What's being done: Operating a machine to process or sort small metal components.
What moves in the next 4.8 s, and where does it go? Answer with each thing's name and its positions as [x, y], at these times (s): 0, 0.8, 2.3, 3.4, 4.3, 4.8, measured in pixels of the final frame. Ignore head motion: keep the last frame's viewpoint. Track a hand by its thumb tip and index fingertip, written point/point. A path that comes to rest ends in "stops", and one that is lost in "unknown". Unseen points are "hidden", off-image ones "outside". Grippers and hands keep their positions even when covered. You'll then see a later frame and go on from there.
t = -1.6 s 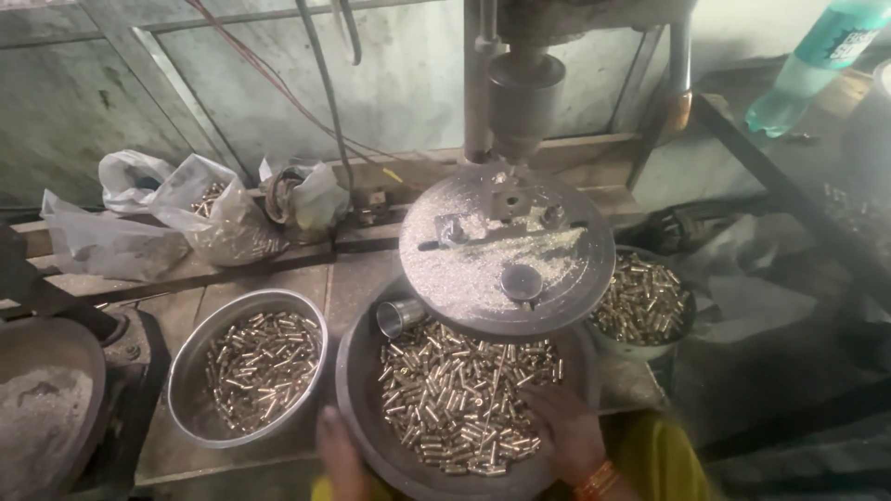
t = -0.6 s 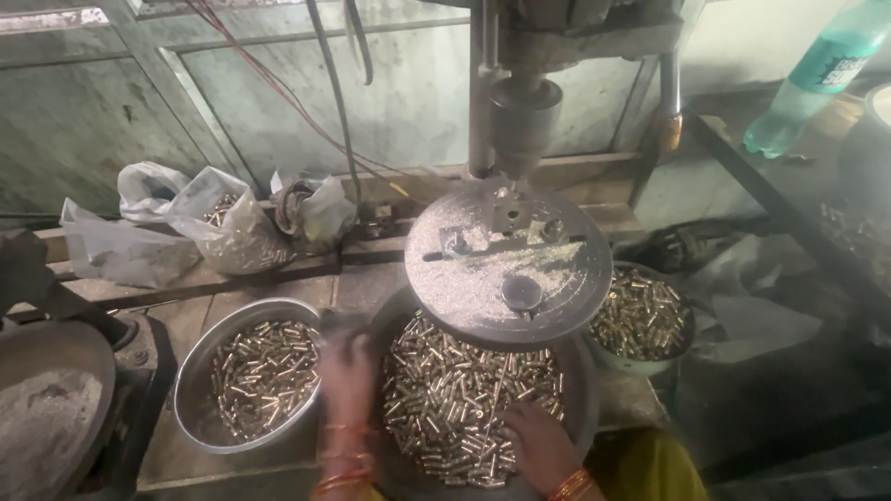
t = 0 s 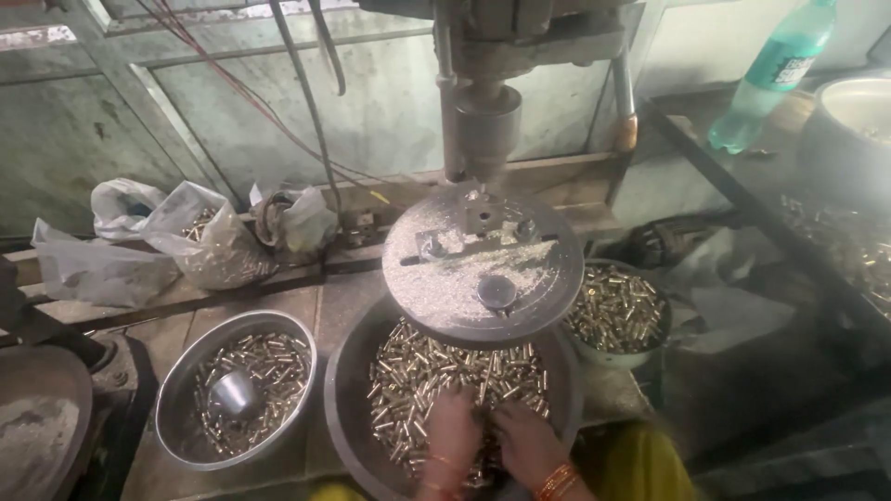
handful of brass pins: hidden [488, 454] [474, 468] [484, 478] [456, 464] [467, 465]
left hand: [466, 409]/[469, 395] [480, 441]/[487, 419] [494, 453]/[491, 439] [503, 468]/[499, 451] [464, 451]/[463, 428] [470, 454]/[461, 420]
right hand: [502, 433]/[490, 416] [490, 428]/[485, 414] [568, 189]/[556, 198] [553, 194]/[539, 207] [541, 412]/[528, 414] [467, 436]/[459, 426]

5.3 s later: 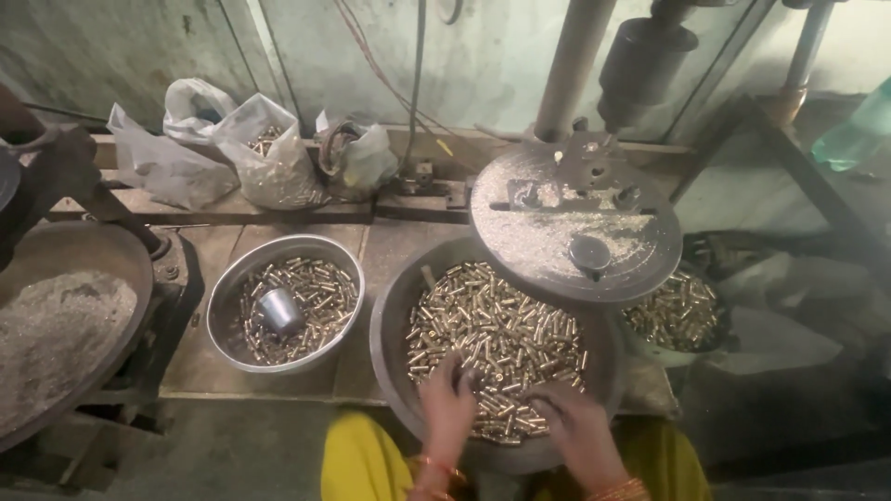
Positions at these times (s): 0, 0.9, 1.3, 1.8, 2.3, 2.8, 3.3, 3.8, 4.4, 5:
left hand: [469, 372]/[465, 348] [316, 328]/[311, 324] [305, 332]/[302, 329] [330, 328]/[322, 319] [404, 370]/[370, 352] [298, 348]/[281, 359] [282, 348]/[265, 346] [257, 368]/[257, 372] [401, 369]/[377, 364] [395, 365]/[373, 361]
right hand: [537, 405]/[533, 390] [537, 412]/[529, 400] [535, 415]/[530, 406] [535, 416]/[530, 406] [547, 404]/[541, 394] [556, 416]/[550, 403] [553, 418]/[545, 404] [556, 428]/[541, 402] [560, 408]/[548, 388] [552, 402]/[547, 380]

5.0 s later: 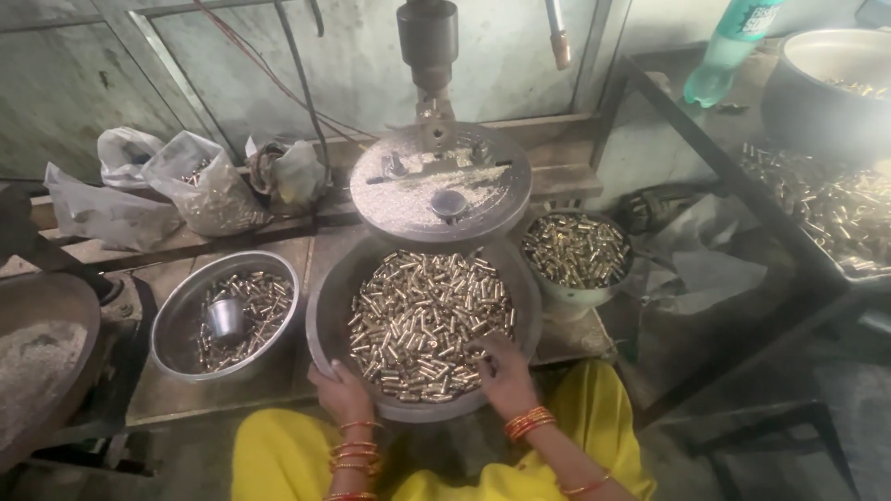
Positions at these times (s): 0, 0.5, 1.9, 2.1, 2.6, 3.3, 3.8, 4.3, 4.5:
left hand: [335, 360]/[316, 361] [333, 360]/[314, 360] [569, 345]/[572, 332] [586, 339]/[586, 323] [548, 347]/[548, 326] [548, 346]/[546, 326] [553, 353]/[550, 333] [558, 361]/[555, 342] [564, 360]/[563, 336]
right hand: [479, 364]/[471, 345] [487, 368]/[469, 352] [513, 416]/[510, 395] [533, 414]/[527, 395] [515, 359]/[493, 348] [486, 391]/[488, 356] [490, 389]/[488, 363] [497, 424]/[491, 407] [498, 428]/[494, 409]

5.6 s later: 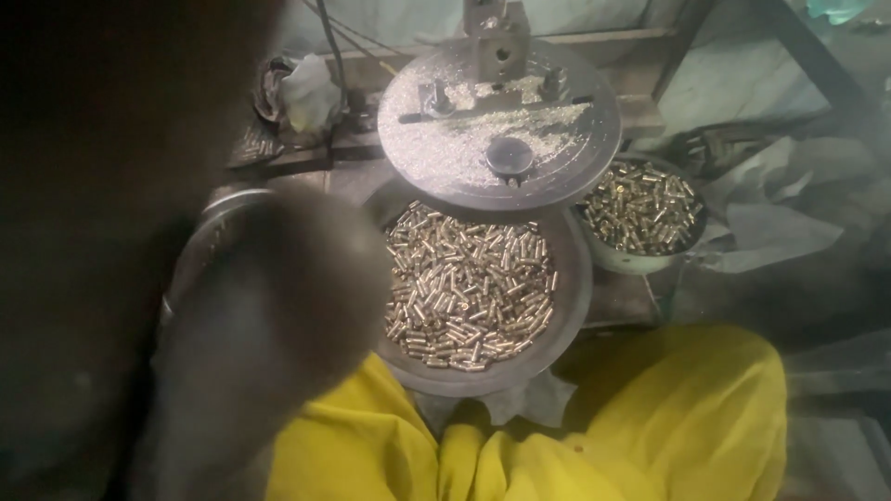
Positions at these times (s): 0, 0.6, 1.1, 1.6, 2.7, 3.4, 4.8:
round metal knob holder: [508, 156] [508, 156] [508, 156] [508, 156] [550, 168] [527, 166] [519, 108]

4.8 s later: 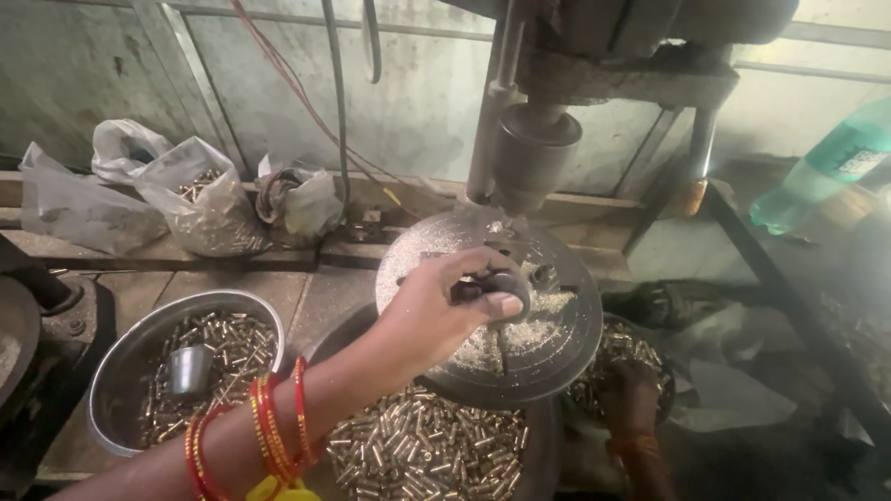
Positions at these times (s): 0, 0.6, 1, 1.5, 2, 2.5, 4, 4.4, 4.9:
round metal knob holder: [504, 294] [505, 298] [509, 311] [510, 323] [490, 301] [500, 273] [502, 272] [500, 283] [473, 280]
small brass pin: hidden hidden [613, 329] [557, 321] hidden hidden hidden hidden hidden
left hand: [516, 311]/[526, 291] [514, 314]/[523, 292] [513, 323]/[522, 295] [508, 333]/[517, 309] [488, 310]/[490, 296] [502, 280]/[507, 255] [510, 284]/[512, 251] [514, 300]/[512, 280] [472, 289]/[480, 258]
right hand: [608, 380]/[607, 368] [638, 359]/[639, 353] [631, 343]/[631, 332] [572, 328]/[574, 309] [549, 318]/[550, 289] [552, 318]/[545, 301] [610, 361]/[607, 343] [610, 354]/[607, 350] [650, 342]/[646, 351]

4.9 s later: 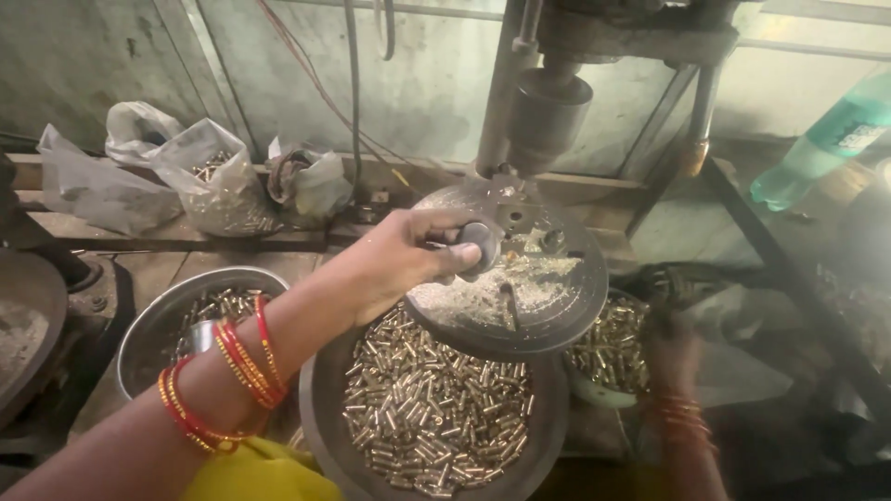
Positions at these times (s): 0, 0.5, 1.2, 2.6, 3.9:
round metal knob holder: [477, 246] [505, 258] [497, 263] [505, 238] [510, 248]
small brass pin: hidden [569, 280] [538, 274] hidden hidden
left hand: [477, 255]/[484, 227] [500, 263]/[525, 244] [494, 270]/[508, 260] [501, 246]/[503, 217] [501, 257]/[521, 229]
right hand: [650, 316]/[646, 325] [571, 283]/[581, 260] [554, 279]/[563, 261] [550, 283]/[542, 259] [641, 221]/[650, 195]

